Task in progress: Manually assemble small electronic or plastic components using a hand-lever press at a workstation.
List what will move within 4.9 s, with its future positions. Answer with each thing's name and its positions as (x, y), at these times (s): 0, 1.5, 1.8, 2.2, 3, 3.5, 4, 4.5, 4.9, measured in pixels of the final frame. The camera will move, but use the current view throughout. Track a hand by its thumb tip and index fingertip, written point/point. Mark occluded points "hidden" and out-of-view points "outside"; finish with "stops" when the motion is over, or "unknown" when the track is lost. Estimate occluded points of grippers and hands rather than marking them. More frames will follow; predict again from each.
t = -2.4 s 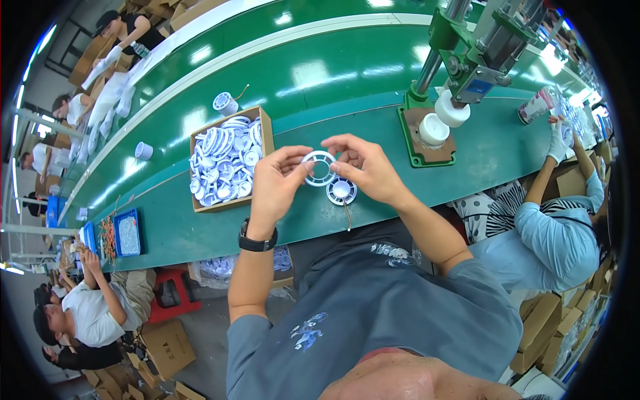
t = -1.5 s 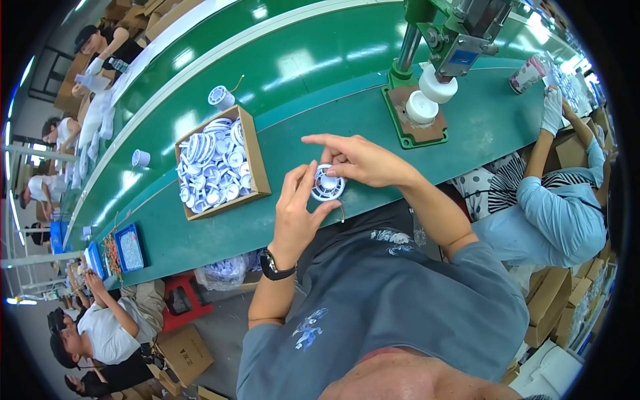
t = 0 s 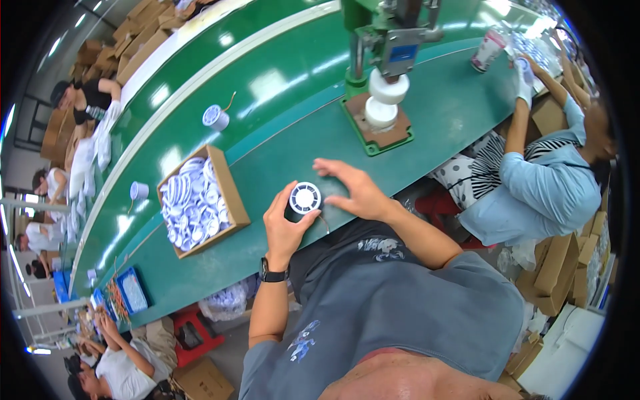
white cylindrical housing with wire: (304, 200) (378, 110) (382, 112) (382, 112) (429, 94) (459, 88) (510, 81) hidden hidden
white cylindrical housing with wire: (215, 117) (215, 117) (215, 117) (257, 86) (287, 185) (283, 183) (265, 194) stops
small white round cap: hidden hidden hidden hidden hidden hidden (240, 187) (281, 166) (283, 184)
metal press lever with red knob: hidden (459, 96) (490, 75) outside stops
left hand: (319, 204)/(298, 176) (389, 118)/(368, 78) (353, 94)/(330, 63) (275, 92)/(249, 73) (283, 206)/(268, 173) (215, 195)/(208, 184) (231, 190)/(228, 184) (179, 182)/(168, 175) (188, 196)/(166, 182)
right hand: (333, 192)/(324, 155) (478, 176)/(475, 166) (539, 135)/(552, 105) (404, 109)/(423, 75) (433, 100)/(445, 79) (299, 191)/(283, 173) (255, 199)/(240, 176) (287, 175)/(273, 164) (294, 191)/(287, 184)

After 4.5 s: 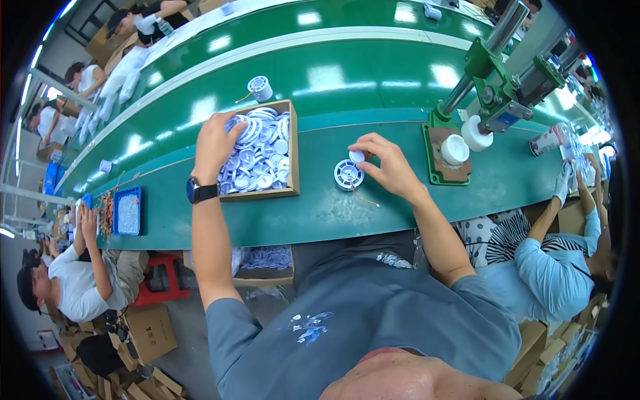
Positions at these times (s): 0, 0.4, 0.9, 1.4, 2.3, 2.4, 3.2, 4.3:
white cylindrical housing with wire: (348, 175) (348, 175) (352, 173) (361, 172) (359, 173) (359, 173) (392, 179) (485, 163)
white slotted plastic ring: hidden (246, 130) (336, 185) (349, 176) (346, 175) (346, 175) (374, 184) hidden
small white round cap: (357, 156) (350, 174) (351, 174) (351, 176) (347, 177) (346, 177) (374, 184) hidden
left hand: (242, 124)/(232, 113) (258, 140)/(241, 116) (348, 198)/(326, 158) (360, 191)/(340, 151) (351, 192)/(337, 161) (351, 192)/(337, 161) (380, 199)/(373, 164) (457, 157)/(455, 129)
right hand: (358, 167)/(351, 151) (357, 185)/(354, 175) (360, 187)/(352, 169) (367, 192)/(371, 154) (352, 195)/(352, 151) (351, 195)/(352, 151) (398, 193)/(401, 159) unknown

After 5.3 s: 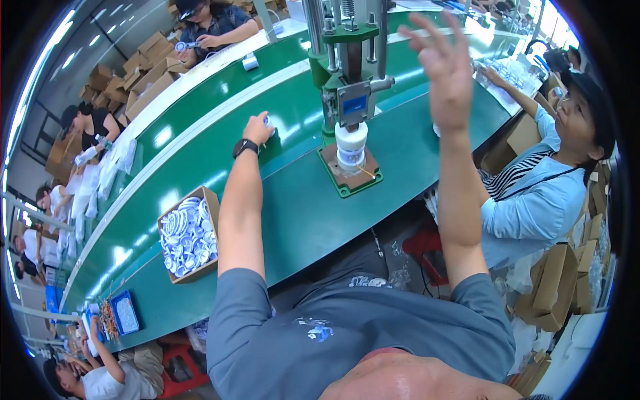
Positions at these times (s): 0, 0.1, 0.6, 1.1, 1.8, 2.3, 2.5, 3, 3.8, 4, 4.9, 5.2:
white cylindrical housing with wire: (351, 156) (351, 156) (374, 139) (394, 138) hidden hidden hidden hidden hidden hidden hidden hidden
white cylindrical housing with wire: (268, 125) (274, 120) (281, 220) (287, 217) (266, 227) (269, 228) (271, 225) (274, 223) (284, 235) (284, 237) (283, 231) (282, 222)
left hand: (274, 123)/(264, 108) (280, 126)/(270, 111) (282, 228)/(266, 207) (295, 227)/(279, 202) (261, 235)/(256, 216) (276, 233)/(260, 215) (280, 233)/(259, 213) (287, 231)/(265, 215) (299, 244)/(273, 224) (297, 245)/(274, 226) (244, 234)/(222, 218) (182, 225)/(175, 218)
right hand: (436, 65)/(453, 25) (404, 103)/(421, 67) (365, 147)/(384, 116) (336, 215)/(330, 207) (285, 255)/(281, 251) (295, 259)/(287, 259) (231, 222)/(222, 221) (210, 213)/(206, 211) (290, 235)/(281, 220) (287, 242)/(279, 232) (290, 236)/(284, 230) (294, 222)/(287, 215)

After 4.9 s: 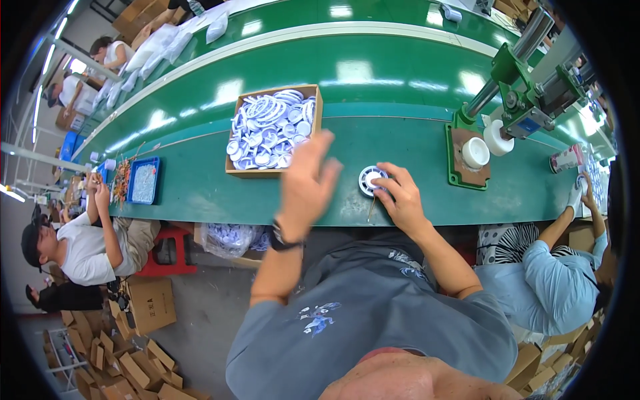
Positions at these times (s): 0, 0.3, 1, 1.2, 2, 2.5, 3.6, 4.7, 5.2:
white cylindrical housing with wire: (373, 181) (377, 171) (377, 172) (377, 173) (376, 171) (366, 173) (469, 150) stops
white slotted plastic ring: hidden hidden (346, 167) (378, 167) (376, 169) (365, 171) hidden hidden hidden
metal press lever with red knob: hidden hidden hidden hidden hidden (568, 85) (568, 85) (586, 136) (551, 184)
left hand: (338, 165)/(322, 135) (258, 121)/(253, 110) (334, 149)/(340, 158) (359, 167)/(359, 157) (376, 188)/(361, 142) (375, 185)/(370, 154) (474, 152)/(472, 129) (471, 160)/(467, 137) (470, 161)/(466, 138)
right hand: (377, 190)/(375, 181) (387, 178)/(386, 168) (363, 187)/(355, 163) (378, 192)/(376, 162) (370, 190)/(377, 156) (423, 186)/(428, 169) (428, 194)/(428, 188) unknown

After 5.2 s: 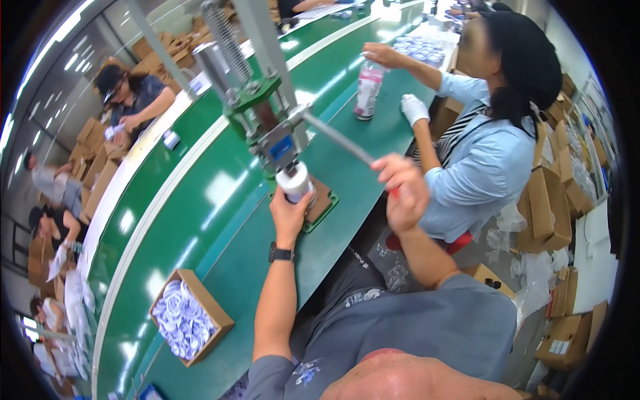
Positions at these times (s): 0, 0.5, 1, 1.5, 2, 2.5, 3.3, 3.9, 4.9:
white cylindrical housing with wire: (298, 192) (305, 187) (307, 186) (338, 150) hidden hidden hidden hidden hidden
metal press lever with red knob: (350, 148) (274, 51) stops
left hand: (310, 193)/(291, 181) (313, 193)/(294, 176) (311, 196)/(289, 173) (318, 205)/(292, 182) (214, 344)/(205, 340) (189, 320)/(170, 319) (190, 318)/(174, 317) (187, 325)/(173, 323) (176, 329)/(161, 329)
right hand: (401, 181)/(388, 181) (322, 164)/(324, 135) (296, 189)/(301, 157) (335, 158)/(337, 133) (336, 189)/(339, 165) (202, 295)/(176, 286) (177, 285)/(168, 282) (232, 265)/(215, 258) (235, 266)/(222, 262)

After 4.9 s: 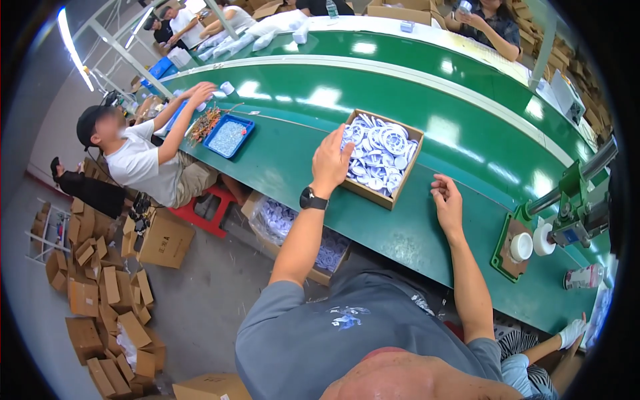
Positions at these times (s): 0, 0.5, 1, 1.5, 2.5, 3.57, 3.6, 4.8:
small white round cap: hidden hidden hidden (334, 151) (424, 216) hidden hidden hidden
left hand: (354, 145)/(343, 127) (355, 146)/(348, 136) (335, 142)/(336, 134) (333, 157)/(333, 146) (420, 217)/(424, 205) (368, 163)/(359, 135) (368, 161)/(360, 133) (334, 251)/(330, 247)
right hand: (435, 194)/(435, 180) (432, 193)/(430, 179) (429, 192)/(427, 182) (428, 192)/(425, 186) (429, 210)/(424, 200) (398, 145)/(395, 128) (395, 146)/(391, 127) (441, 155)/(445, 142)

